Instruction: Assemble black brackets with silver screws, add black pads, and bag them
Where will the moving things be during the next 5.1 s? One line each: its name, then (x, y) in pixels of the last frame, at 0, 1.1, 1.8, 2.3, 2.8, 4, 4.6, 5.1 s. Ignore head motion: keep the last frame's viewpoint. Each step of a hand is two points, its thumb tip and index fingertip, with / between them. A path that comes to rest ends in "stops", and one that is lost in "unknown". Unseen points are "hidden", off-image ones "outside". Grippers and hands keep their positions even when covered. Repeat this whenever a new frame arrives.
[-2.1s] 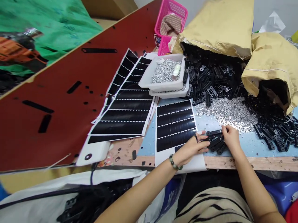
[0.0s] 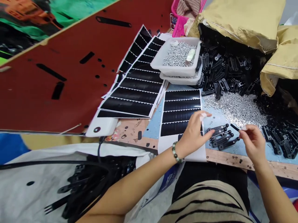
bunch of black brackets: (222, 137) (222, 137) (222, 137) (219, 132) stops
sheet of black adhesive pads: (182, 121) (182, 121) (182, 121) (182, 121) (182, 121) (185, 135) (185, 134) (181, 125)
strip of black adhesive pads: hidden (189, 140) (189, 140) (189, 140) (189, 140) (180, 150) (183, 148) (189, 124)
black adhesive pad: (235, 128) (235, 143) (227, 142) hidden hidden hidden hidden hidden
left hand: (214, 134)/(216, 122) (216, 149)/(220, 145) (218, 155)/(223, 148) (222, 152)/(227, 144) (187, 169)/(190, 164) (176, 163)/(180, 159) (180, 178)/(183, 164) (190, 154)/(197, 146)
right hand: (238, 134)/(238, 132) (241, 145)/(241, 144) (232, 140)/(230, 143) (231, 140)/(234, 140) (196, 158)/(192, 146) (174, 158)/(181, 154) (177, 142)/(186, 149) (183, 120)/(190, 126)

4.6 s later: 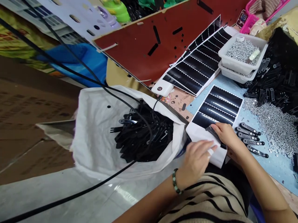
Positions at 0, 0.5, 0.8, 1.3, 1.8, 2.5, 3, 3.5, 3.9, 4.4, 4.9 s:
sheet of black adhesive pads: (216, 121) (215, 112) (215, 106) stops
strip of black adhesive pads: (213, 131) (230, 114) (223, 127) (236, 146) (238, 153) (239, 147) (234, 147) (237, 147) (235, 147) (235, 147) (234, 144)
left hand: (208, 154)/(216, 145) (225, 140)/(229, 136) (224, 115)/(238, 121) (241, 141)/(249, 136) (239, 149)/(247, 143) (243, 143)/(247, 144) (234, 143)/(242, 137) (237, 143)/(246, 135) (236, 143)/(244, 136) (236, 143)/(245, 136) (237, 140)/(244, 139)
right hand: (212, 124)/(216, 134) (232, 109)/(231, 116) (224, 139)/(222, 130) (265, 137)/(265, 141) (256, 138)/(256, 143) (251, 143)/(248, 141) (251, 133)/(248, 135) (250, 132)/(248, 134) (250, 132)/(249, 134) (250, 132)/(249, 134) (244, 140)/(240, 136)

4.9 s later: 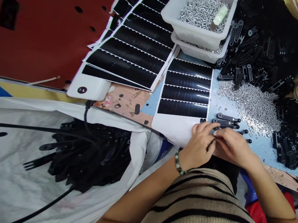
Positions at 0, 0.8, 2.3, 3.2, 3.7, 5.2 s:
bunch of black brackets: (228, 124) (228, 124) (228, 124) (230, 128) (231, 130) (231, 130)
strip of black adhesive pads: (211, 145) (209, 144) (214, 138) (217, 133) hidden hidden
left hand: (213, 141)/(222, 137) (210, 138)/(220, 128) (215, 133)/(223, 121) (217, 132)/(225, 121) unknown
right hand: (220, 141)/(216, 137) (227, 124)/(225, 123) (231, 117)/(229, 118) (230, 117)/(234, 114) (205, 169)/(204, 171) (235, 147)/(246, 133)

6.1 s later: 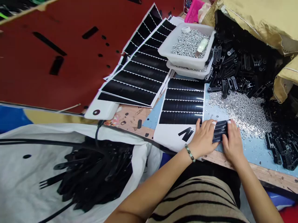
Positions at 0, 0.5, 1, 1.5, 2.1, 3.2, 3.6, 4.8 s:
bunch of black brackets: (220, 130) (209, 136) hidden hidden hidden hidden hidden hidden
black plastic bracket: hidden hidden (223, 90) (210, 118) (227, 114) (232, 122) (236, 123) (223, 128)
left hand: (218, 141)/(218, 122) (206, 147)/(205, 125) unknown
right hand: (226, 136)/(228, 123) (238, 136)/(237, 128) (223, 96)/(228, 89) (262, 114)/(259, 111) (274, 109)/(273, 105) (240, 124)/(238, 119) (238, 124)/(237, 121) (238, 93)/(240, 87)

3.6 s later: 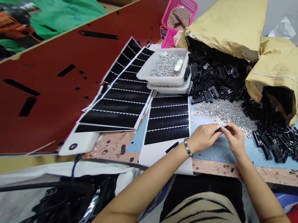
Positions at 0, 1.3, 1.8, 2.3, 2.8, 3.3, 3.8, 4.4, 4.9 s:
black plastic bracket: (221, 129) (210, 137) stops
black plastic bracket: hidden (219, 95) (233, 97) (227, 103) (226, 109) (220, 113) (210, 121) (209, 126) (209, 128)
left hand: (220, 132)/(217, 135) (222, 160)/(236, 137) (224, 106)/(228, 109) (224, 111)/(223, 112) (226, 118)/(225, 116) (217, 118)/(212, 120) (212, 125)/(211, 127) (210, 129)/(213, 129) (211, 109)/(211, 111)
right hand: (223, 129)/(222, 127) (221, 100)/(222, 94) (232, 110)/(235, 103) (254, 103)/(256, 103) (229, 115)/(227, 112) (221, 121)/(221, 115) (221, 129)/(219, 127) (216, 135)/(213, 134) (212, 115)/(211, 110)

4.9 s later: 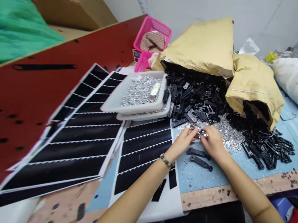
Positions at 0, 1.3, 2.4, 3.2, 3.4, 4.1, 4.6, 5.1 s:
black plastic bracket: (201, 162) (201, 162) (201, 162) (201, 162) (201, 162) (201, 162) (200, 162) (205, 168)
black plastic bracket: (198, 152) (198, 152) (198, 152) (198, 152) (198, 152) (198, 152) (196, 162) (202, 167)
black plastic bracket: (199, 131) (210, 137) (209, 148) (206, 152) (207, 151) (207, 151) (204, 152) (204, 159)
left hand: (199, 130)/(200, 131) (209, 141)/(205, 142) (205, 147)/(207, 148) (203, 150)/(206, 151) (204, 149)/(207, 150) (203, 149)/(207, 150) (200, 148)/(203, 144) (186, 166)/(187, 170)
right hand: (201, 136)/(200, 130) (214, 136)/(212, 138) (213, 150)/(211, 148) (211, 156)/(209, 156) (212, 156)/(210, 155) (212, 156)/(209, 155) (203, 165)/(204, 152) (209, 174)/(207, 163)

